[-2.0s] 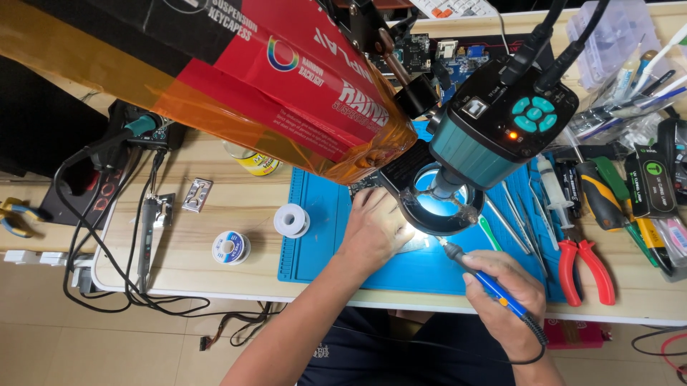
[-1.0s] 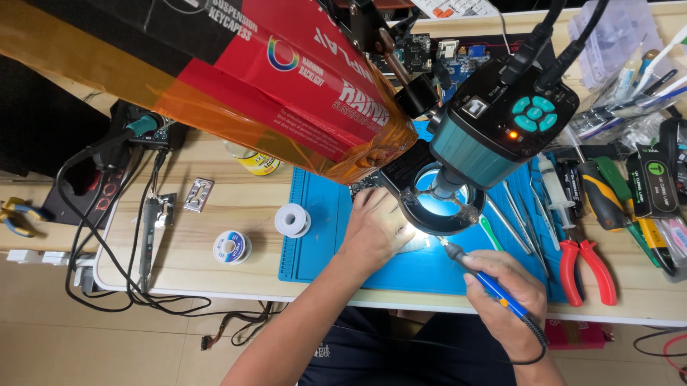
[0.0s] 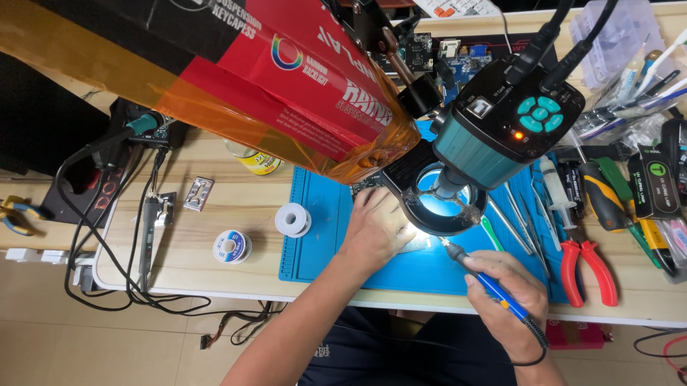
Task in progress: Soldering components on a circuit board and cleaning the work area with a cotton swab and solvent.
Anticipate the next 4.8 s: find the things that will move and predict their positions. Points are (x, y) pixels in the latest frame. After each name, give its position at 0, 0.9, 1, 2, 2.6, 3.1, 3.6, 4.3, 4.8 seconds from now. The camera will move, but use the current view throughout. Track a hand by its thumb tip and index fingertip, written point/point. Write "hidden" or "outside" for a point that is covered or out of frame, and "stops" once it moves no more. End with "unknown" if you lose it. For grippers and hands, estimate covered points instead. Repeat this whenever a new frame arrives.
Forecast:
right hand: (466, 276)/(466, 262) (466, 276)/(467, 262) (468, 276)/(469, 262) (481, 272)/(485, 258) stops

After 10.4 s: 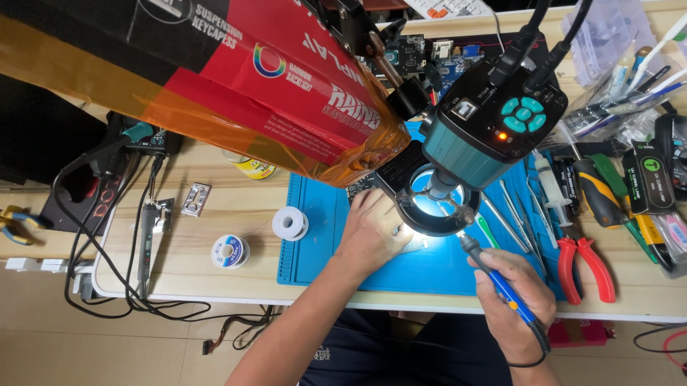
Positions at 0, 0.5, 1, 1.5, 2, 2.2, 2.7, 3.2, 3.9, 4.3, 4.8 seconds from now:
blue soldering iron: (497, 281) (497, 281) (497, 280) (498, 280) (501, 280) (502, 282) (449, 342) (355, 364) (161, 224) (173, 208) (183, 214)
left hand: (399, 221)/(397, 224) (398, 222)/(395, 226) (399, 224)/(399, 222) (402, 224)/(403, 215) (394, 218)/(392, 221) (393, 220)/(402, 213) (417, 359)/(422, 340) (368, 375)/(373, 354) (172, 231)/(167, 222) (181, 213)/(175, 206) (189, 219)/(179, 209)
right hand: (476, 274)/(481, 257) (476, 274)/(481, 259) (478, 272)/(482, 257) (478, 272)/(483, 258) (480, 272)/(487, 258) (481, 273)/(489, 258) (443, 352)/(464, 345) (374, 385)/(375, 373) (454, 334)/(456, 317) (474, 308)/(494, 285) (451, 328)/(454, 324)

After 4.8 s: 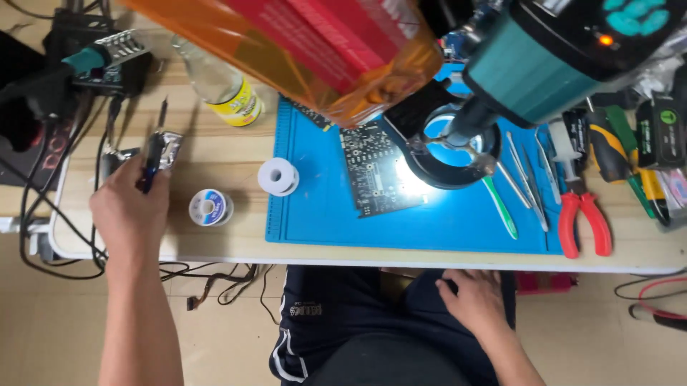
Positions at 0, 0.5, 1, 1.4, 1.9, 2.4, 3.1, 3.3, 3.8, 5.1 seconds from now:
blue soldering iron: (151, 163) (157, 182) stops
glass bottle with yellow label: (222, 87) (222, 87) (222, 87) (219, 82) (188, 93) (305, 241) (375, 240) (379, 243) (381, 245) (371, 245)
cotton swab: hidden hidden hidden hidden (571, 219) (497, 276) (477, 257) (476, 265) (433, 260) (414, 263)
left hand: (160, 172)/(146, 160) (135, 209)/(121, 190) (251, 160)/(212, 130) (252, 94)/(183, 57) (233, 100)/(184, 83) (335, 264)/(294, 205) (368, 265)/(371, 206) (365, 262)/(376, 208) (362, 269)/(385, 212) (343, 244)/(374, 218)
right hand: (441, 283)/(444, 279) (532, 229)/(531, 221) (520, 143)/(526, 148) (546, 130)/(540, 148) (572, 229)/(583, 225) (511, 294)/(490, 265) (515, 279)/(493, 263) (499, 274)/(483, 255) (453, 266)/(475, 268) (434, 280)/(460, 286)

